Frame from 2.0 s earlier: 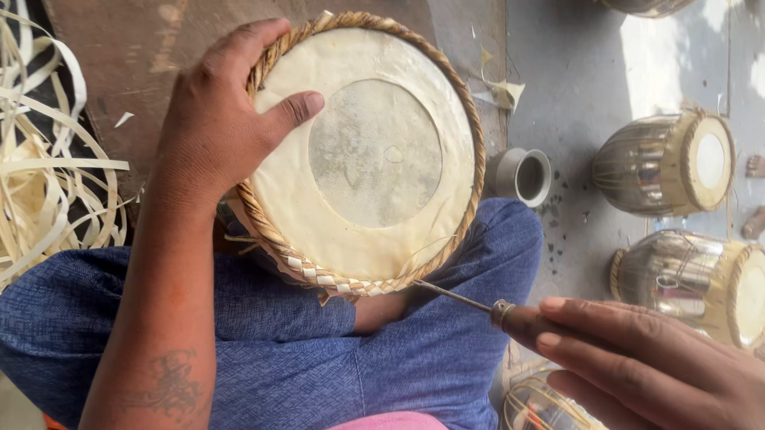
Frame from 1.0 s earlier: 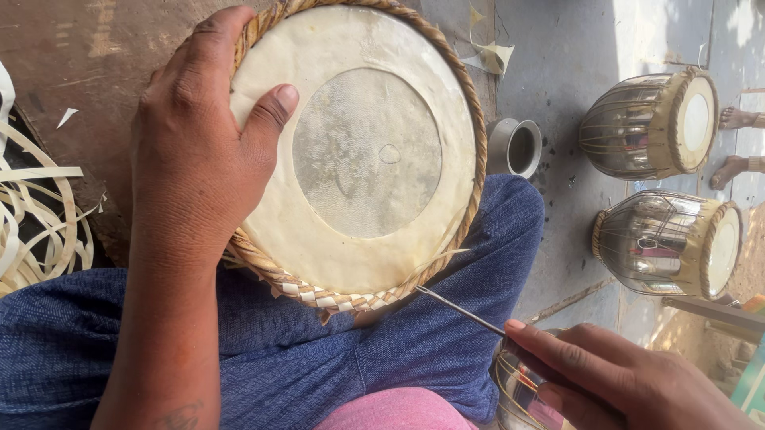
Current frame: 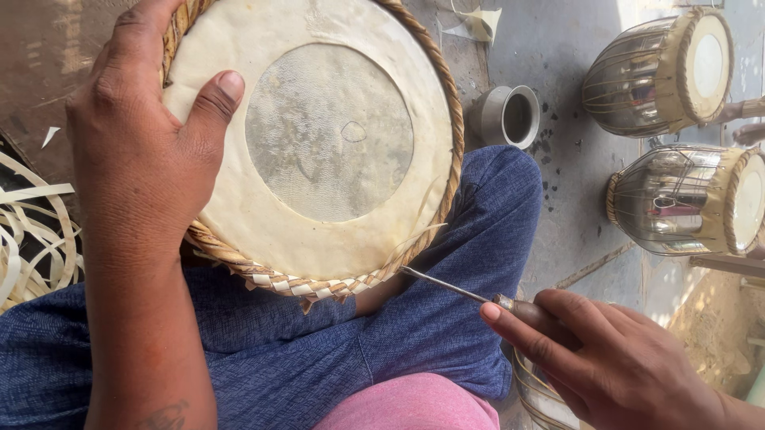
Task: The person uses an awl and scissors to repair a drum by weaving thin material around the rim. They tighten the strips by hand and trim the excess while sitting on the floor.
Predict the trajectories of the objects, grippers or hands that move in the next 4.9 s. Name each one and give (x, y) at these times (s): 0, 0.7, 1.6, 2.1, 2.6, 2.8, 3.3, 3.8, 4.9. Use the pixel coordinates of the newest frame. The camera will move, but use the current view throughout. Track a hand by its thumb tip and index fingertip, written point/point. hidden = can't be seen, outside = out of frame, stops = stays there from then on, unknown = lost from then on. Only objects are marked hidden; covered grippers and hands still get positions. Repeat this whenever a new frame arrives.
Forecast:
awl with dark wooden handle: (504, 307) (505, 305) (502, 302) (503, 305) (505, 294) (503, 293) (494, 296) (493, 312) (486, 291)
left hand: (235, 84)/(178, 5) (235, 78)/outside (249, 75)/outside (248, 77)/outside (251, 75)/outside (249, 76)/outside (240, 82)/outside stops
right hand: (528, 366)/(496, 316) (521, 358)/(488, 307) (528, 344)/(484, 310) (516, 348)/(479, 300) (533, 353)/(488, 287) (529, 352)/(481, 288) (524, 339)/(487, 290) (518, 360)/(489, 300) (515, 337)/(480, 283)

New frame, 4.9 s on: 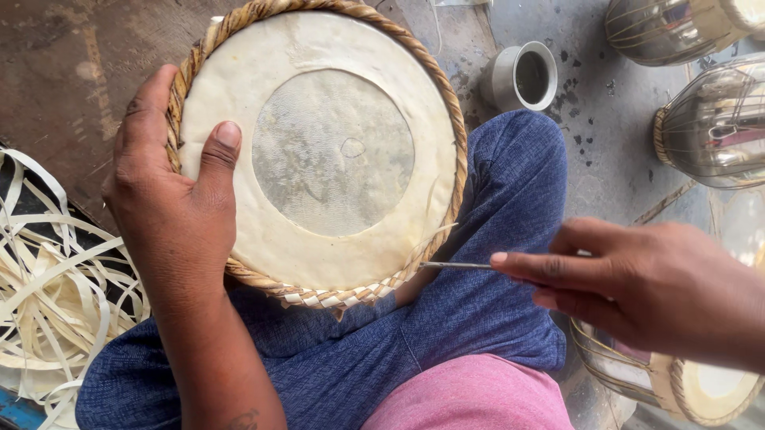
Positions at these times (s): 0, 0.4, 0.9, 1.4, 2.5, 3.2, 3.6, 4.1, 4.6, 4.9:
drum with cream skin and braided rim: (318, 152) (320, 153) (310, 146) (335, 170) stops
awl with dark wooden handle: (512, 269) (489, 294) (462, 286) (426, 302) (470, 334) (418, 304) (421, 306) (422, 306) (474, 342) (474, 342)
thin cream lacing strip: (432, 235) (432, 235) (432, 235) (425, 273) (457, 283) (431, 299) (428, 295) (433, 294) (442, 288) (443, 293)
left hand: (235, 123)/(165, 67) (236, 124)/(160, 64) (227, 125)/(151, 64) (384, 239)/(373, 230) (445, 278)/(442, 261) (395, 280)/(388, 275) (384, 272)/(382, 276) (403, 267)/(394, 273) (414, 270)/(405, 268) (414, 272)/(406, 269)
right hand: (549, 310)/(506, 260) (504, 324)/(481, 282) (478, 319)/(460, 282) (426, 322)/(409, 274) (438, 276)/(442, 264) (411, 325)/(396, 292) (414, 326)/(395, 295) (413, 324)/(395, 292) (440, 275)/(439, 246) (426, 266)/(433, 256)

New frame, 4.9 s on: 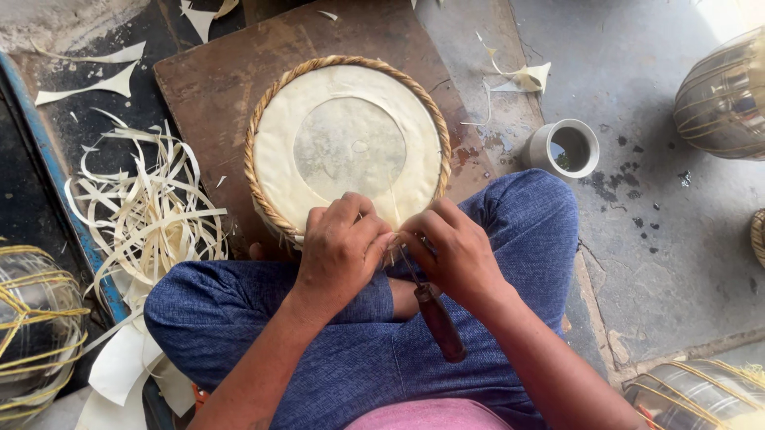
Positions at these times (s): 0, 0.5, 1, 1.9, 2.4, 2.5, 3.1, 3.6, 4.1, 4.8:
awl with dark wooden handle: (432, 309) (432, 309) (452, 373) (435, 293) (391, 307) (398, 306) stops
thin cream lacing strip: (396, 240) (399, 242) (387, 250) (379, 261) (384, 270) (383, 268) (388, 272) (382, 259) (399, 257) (365, 259)
left hand: (392, 238)/(383, 232) (391, 259)/(392, 234) (368, 243)/(378, 224) (367, 267)/(364, 241) (365, 266)/(362, 248) (366, 267)/(363, 248) (366, 269)/(364, 249) (376, 268)/(374, 247) (377, 265)/(374, 249) (371, 265)/(371, 250)
right hand: (404, 238)/(409, 230) (409, 243)/(418, 232) (444, 392)/(433, 390) (394, 272)/(391, 289) (397, 274)/(398, 273) (442, 256)/(443, 253) (428, 280)/(433, 263) (393, 265)/(402, 262) (421, 255)/(428, 251) (377, 283)/(375, 269)

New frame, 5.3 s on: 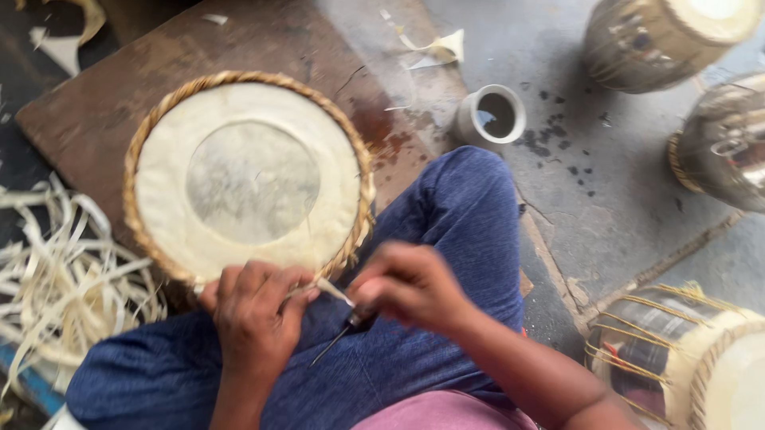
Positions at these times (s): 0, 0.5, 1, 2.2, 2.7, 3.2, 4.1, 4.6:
drum with cream skin and braided rim: (249, 185) (246, 192) (248, 196) (226, 189) (228, 182) (252, 176) stops
awl with dark wooden handle: (356, 320) (356, 320) (356, 320) (355, 229) (314, 238) (182, 233) (413, 252) (397, 257)
thin cream lacing strip: (333, 290) (321, 290) (337, 304) (348, 276) stops
left hand: (314, 292)/(308, 279) (320, 298)/(310, 285) (314, 302)/(303, 291) (303, 241)/(287, 238) (299, 241)/(281, 232) (247, 153)/(172, 96) (211, 134)/(175, 114) (209, 133)/(173, 113)
right hand: (360, 289)/(359, 291) (331, 289)/(349, 295) (365, 309)/(370, 295) (437, 216)/(414, 142) (376, 259)/(374, 190) (229, 235)/(255, 166) (467, 293)/(427, 258) (445, 303)/(399, 259)

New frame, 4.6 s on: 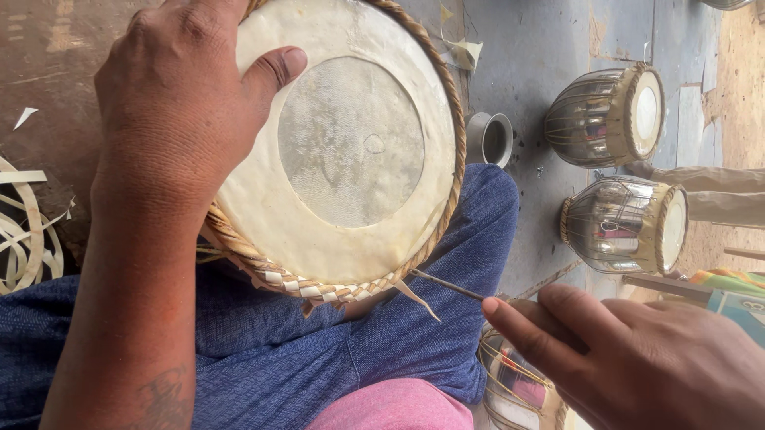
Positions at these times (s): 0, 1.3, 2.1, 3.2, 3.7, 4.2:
drum with cream skin and braided rim: (330, 143) (327, 158) (325, 145) (340, 147) (353, 164) (356, 150)
awl with dark wooden handle: (514, 313) (507, 328) (484, 329) (390, 292) (451, 346) (451, 346)
thin cream lacing strip: (416, 297) (416, 297) (416, 297) (416, 297) (416, 286) (409, 276)
left hand: (296, 59)/outside (299, 75)/outside (305, 70)/outside (326, 55)/outside (426, 251)/(438, 230) (430, 266)/(446, 258)
right hand: (547, 368)/(490, 306) (513, 367)/(492, 319) (485, 362)/(469, 317) (397, 300)/(370, 272) (537, 240)/(493, 200) (434, 276)/(421, 266)

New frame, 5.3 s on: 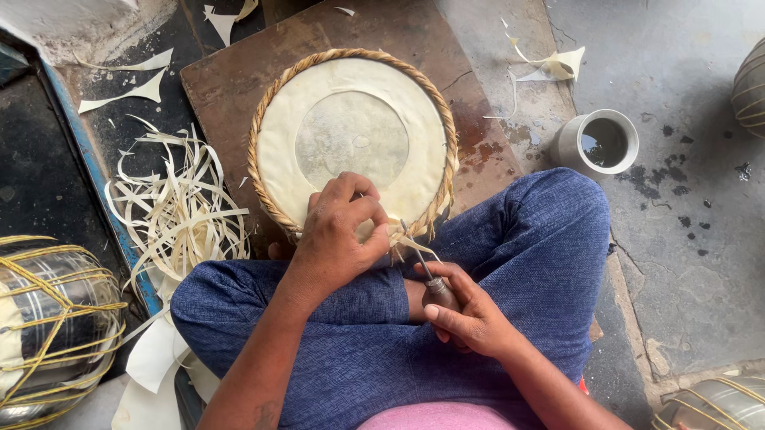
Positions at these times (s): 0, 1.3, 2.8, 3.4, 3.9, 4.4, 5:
drum with cream skin and braided rim: (353, 148) (356, 152) (344, 160) (346, 158) (347, 160) (348, 155) (335, 190)
awl with dark wooden handle: (438, 288) (457, 309) (398, 299) stops
thin cream lacing strip: (417, 246) (409, 255) (400, 281) (397, 277) (389, 267) (398, 272) (382, 250)
left hand: (382, 229)/(376, 226) (414, 247)/(403, 206) (376, 276)/(375, 250) (380, 273)/(379, 250) (380, 274)/(378, 249) (378, 272)/(374, 261) (393, 236)/(386, 221)
right hand: (428, 310)/(420, 270) (464, 323)/(440, 292) (421, 271)/(418, 287) (408, 271)/(407, 276) (398, 273)/(405, 286) (406, 289)/(416, 295) (386, 248)/(387, 252)

